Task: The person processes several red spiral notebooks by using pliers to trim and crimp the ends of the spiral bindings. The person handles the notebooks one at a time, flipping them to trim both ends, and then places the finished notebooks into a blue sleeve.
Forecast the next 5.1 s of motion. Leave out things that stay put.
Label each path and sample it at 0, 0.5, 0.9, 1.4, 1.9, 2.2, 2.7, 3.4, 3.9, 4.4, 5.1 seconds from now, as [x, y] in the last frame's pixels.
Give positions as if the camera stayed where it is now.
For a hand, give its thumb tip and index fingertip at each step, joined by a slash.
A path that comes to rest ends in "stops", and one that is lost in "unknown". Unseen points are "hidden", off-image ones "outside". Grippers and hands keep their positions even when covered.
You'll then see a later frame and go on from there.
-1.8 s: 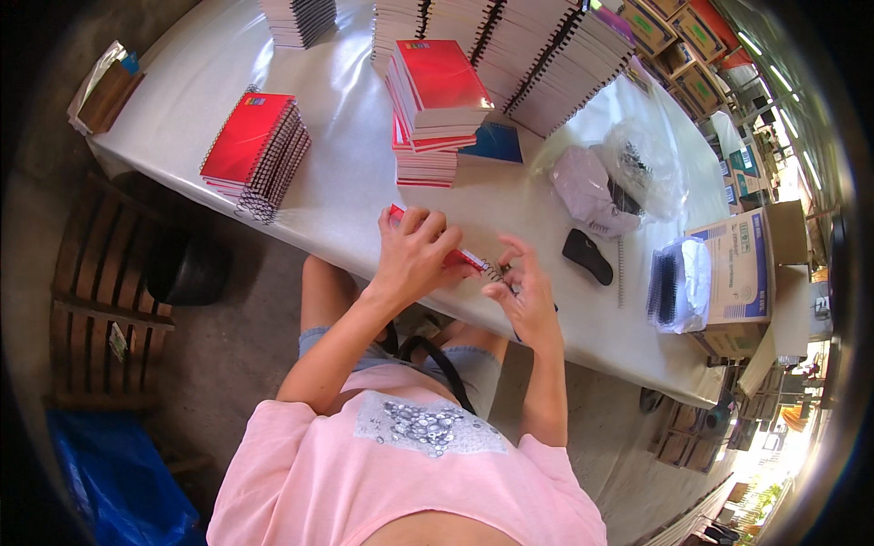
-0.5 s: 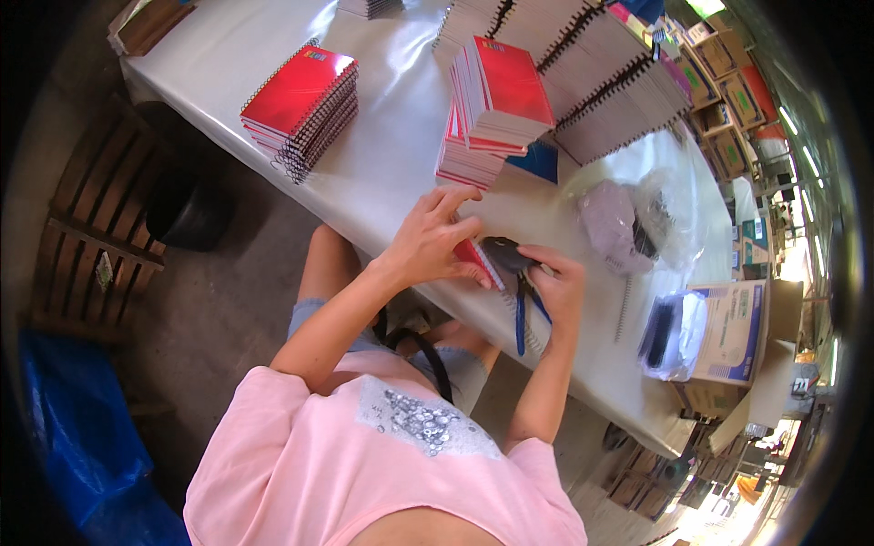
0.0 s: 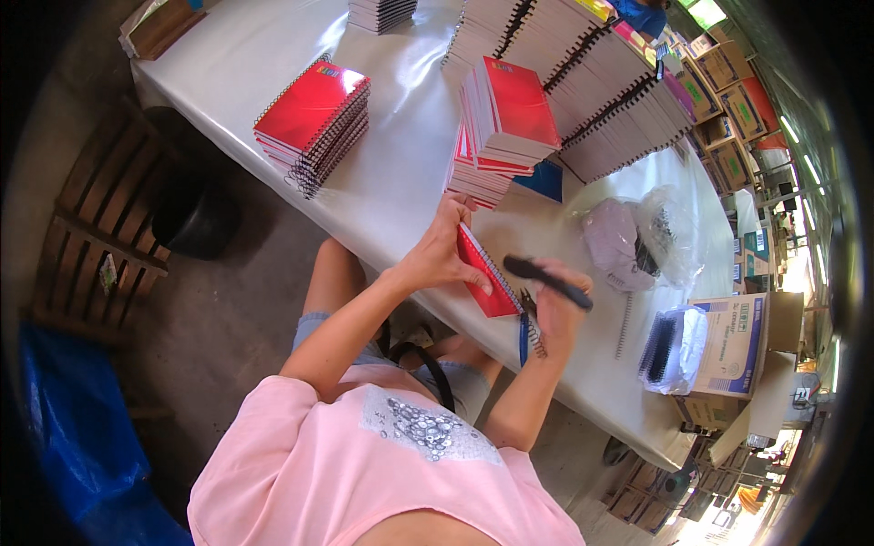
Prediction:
red notebook: [485, 273] [487, 274] [484, 261] [490, 256] [496, 231] [496, 229] [463, 227] [321, 106] [308, 103] stops
red notebook: [520, 101] [520, 101] [520, 101] [520, 101] [520, 101] [520, 101] [520, 101] [520, 101] [528, 106] [458, 216] [463, 261]
blue-handled pliers: [526, 321] [526, 321] [526, 321] [535, 319] [508, 304] [499, 317] [545, 318] [556, 334] stops
black rubber pad: [546, 280] [527, 256] [592, 286] stops
black spiral coil: [503, 283] [495, 274] [505, 264] [512, 255] [519, 238] [520, 236] [474, 203] [301, 82] [290, 83] stops
black spiral coil: [623, 325] [623, 325] [623, 325] [623, 325] [623, 325] [623, 325] [623, 325] [623, 325] [623, 325] [623, 325] [647, 326]
left hand: [491, 288]/[471, 225] [488, 292]/[468, 225] [478, 257]/[472, 233] [484, 262]/[473, 247] [487, 266]/[487, 249] [489, 267]/[488, 253] [411, 215]/[390, 176] [278, 124]/[277, 110] [233, 139]/[216, 122] [506, 264]/[533, 233] [492, 283]/[486, 249]
right hand: [530, 278]/[522, 257] [540, 270]/[535, 246] [541, 335]/[565, 306] [526, 335]/[553, 304] [492, 331]/[509, 294] [490, 338]/[498, 297] [531, 322]/[559, 301] [363, 81]/[375, 69] [543, 110]/[580, 102] [510, 249]/[516, 229] [631, 324]/[645, 315]

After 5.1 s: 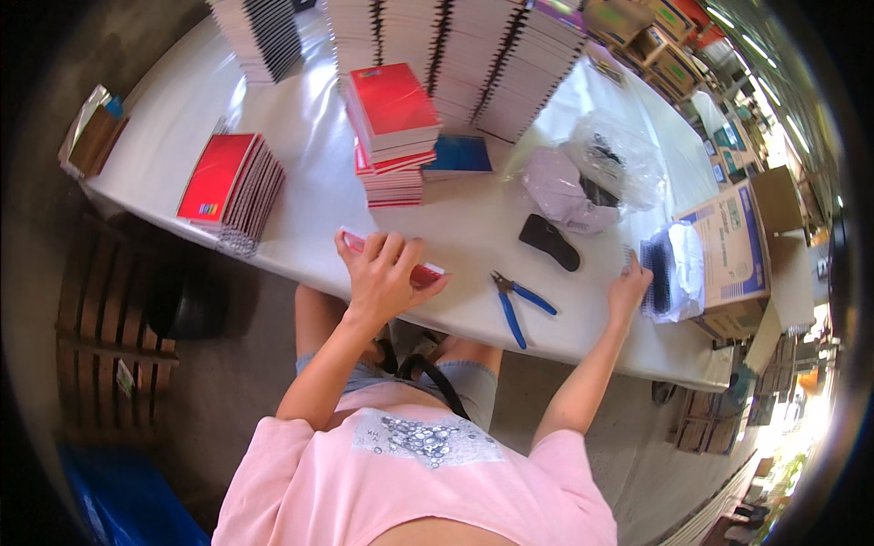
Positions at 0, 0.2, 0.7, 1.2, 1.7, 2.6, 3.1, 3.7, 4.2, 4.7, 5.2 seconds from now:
red notebook: [403, 266] [398, 261] [402, 255] [404, 257] [407, 262] [412, 261] [417, 264] [415, 259] [385, 227] [377, 226] [357, 237]
blue-handled pliers: [512, 298] [512, 298] [512, 298] [512, 298] [512, 298] [512, 298] [512, 298] [512, 298] [434, 289] [392, 310] [506, 289]
black rubber pad: [549, 242] [549, 242] [549, 242] [549, 242] [529, 235] [498, 254] [422, 250] [566, 251] [572, 257] stops
black spiral coil: [628, 259] [542, 282] [469, 271] [461, 279] [466, 310] [442, 276] [438, 273] [429, 248] [396, 225] [395, 225] [341, 208]
left hand: [438, 277]/[417, 247] [436, 272]/[409, 255] [440, 274]/[417, 251] [441, 284]/[415, 250] [438, 287]/[405, 250] [434, 280]/[394, 236] [431, 281]/[379, 220] [405, 252]/[378, 221] [384, 253]/[340, 217] [375, 259]/[346, 236] [273, 248]/[257, 223]
right hand: [612, 263]/[623, 249] [530, 277]/[530, 258] [461, 279]/[458, 266] [456, 279]/[455, 257] [532, 254]/[527, 241] [479, 254]/[465, 234] [446, 249]/[422, 228] [565, 272]/[576, 243] [432, 302]/[449, 263] [414, 310]/[399, 284] [412, 259]/[425, 216]

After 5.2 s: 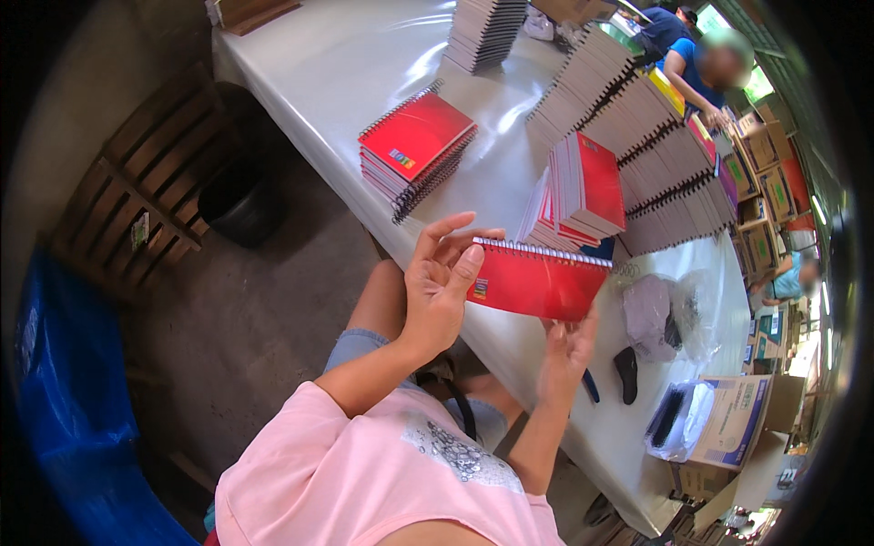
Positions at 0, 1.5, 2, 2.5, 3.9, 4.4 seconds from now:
red notebook: [535, 280] [423, 132] [430, 129] stops
blue notebook cover: hidden hidden hidden hidden [762, 375] [611, 419]
page block with blue cover: [601, 250] [601, 250] [601, 250] [601, 250] [601, 250] [579, 240]
black spiral coil: [546, 253] [403, 111] [412, 106] stops
left hand: [478, 246]/[467, 211] [373, 145]/[379, 123] [372, 218]/[347, 181] [498, 301]/[504, 289] [561, 351]/[587, 342] [562, 261]/[582, 202]
right hand: [554, 319]/[578, 291] [451, 122]/[465, 102] [563, 218]/[569, 194] [658, 271]/[661, 263] [747, 385]/[754, 386] [618, 433]/[624, 431]

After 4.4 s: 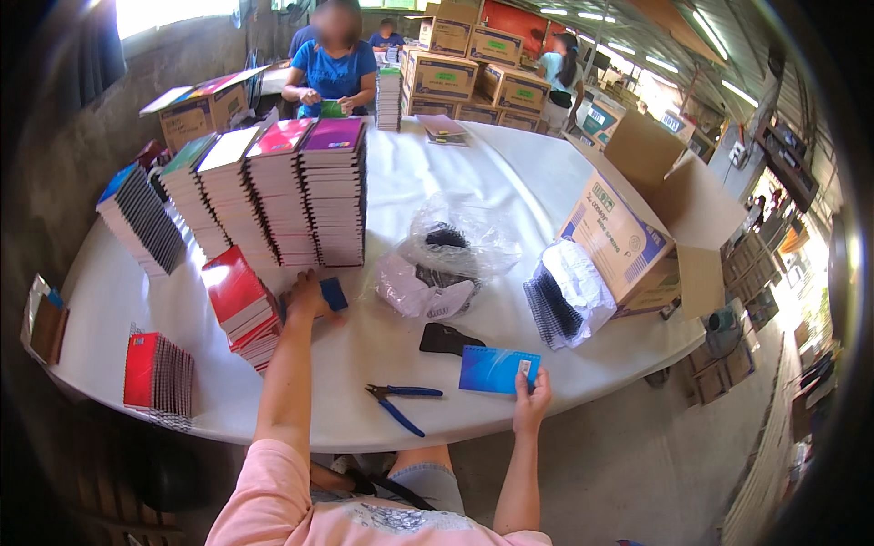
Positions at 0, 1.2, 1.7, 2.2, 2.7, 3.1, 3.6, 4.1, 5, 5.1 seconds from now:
blue notebook cover: [498, 371] [546, 337] [348, 329] [342, 367] [321, 403] [323, 396] [317, 409] [301, 404] stops
page block with blue cover: [328, 295] [326, 285] [280, 340] [294, 356] [314, 402] [315, 391] [311, 405] [293, 405] stops
left hand: [333, 323]/[304, 268] [328, 307]/[342, 231] [263, 340]/[283, 276] [306, 379]/[284, 321] [297, 411]/[257, 371] [311, 400]/[285, 370] [313, 410]/[294, 395] [295, 387]/[255, 363] [305, 395]/[310, 388] [317, 403]/[308, 390]
right hand: [519, 371]/[525, 362] [542, 361]/[543, 352] [375, 352]/[387, 333] [361, 383]/[382, 344] [344, 408]/[353, 362] [348, 408]/[353, 380] [341, 416]/[346, 398] [336, 432]/[330, 421] [551, 294]/[549, 285] [543, 293]/[544, 282]

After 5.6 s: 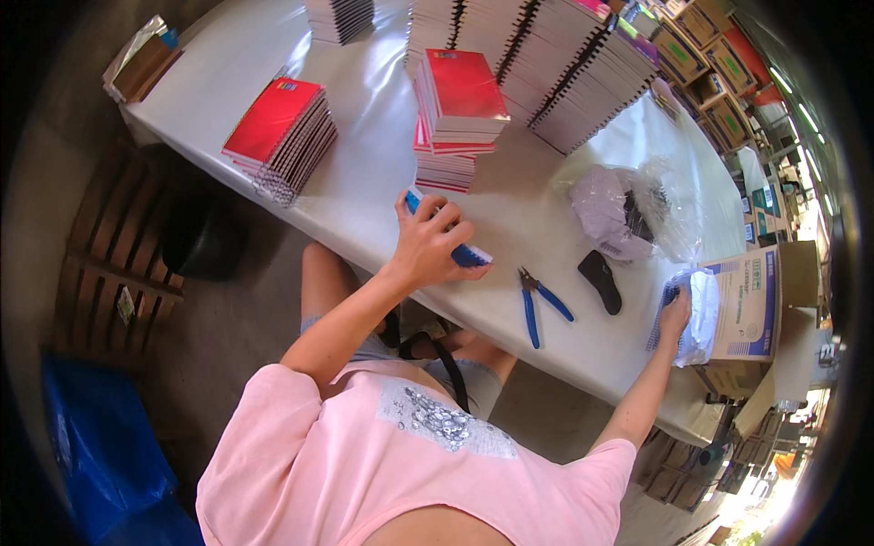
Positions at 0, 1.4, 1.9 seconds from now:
black spiral coil: [671, 295] [508, 274] [504, 282]
right hand: [671, 297]/[678, 285] [497, 279]/[498, 263] [491, 288]/[508, 249]

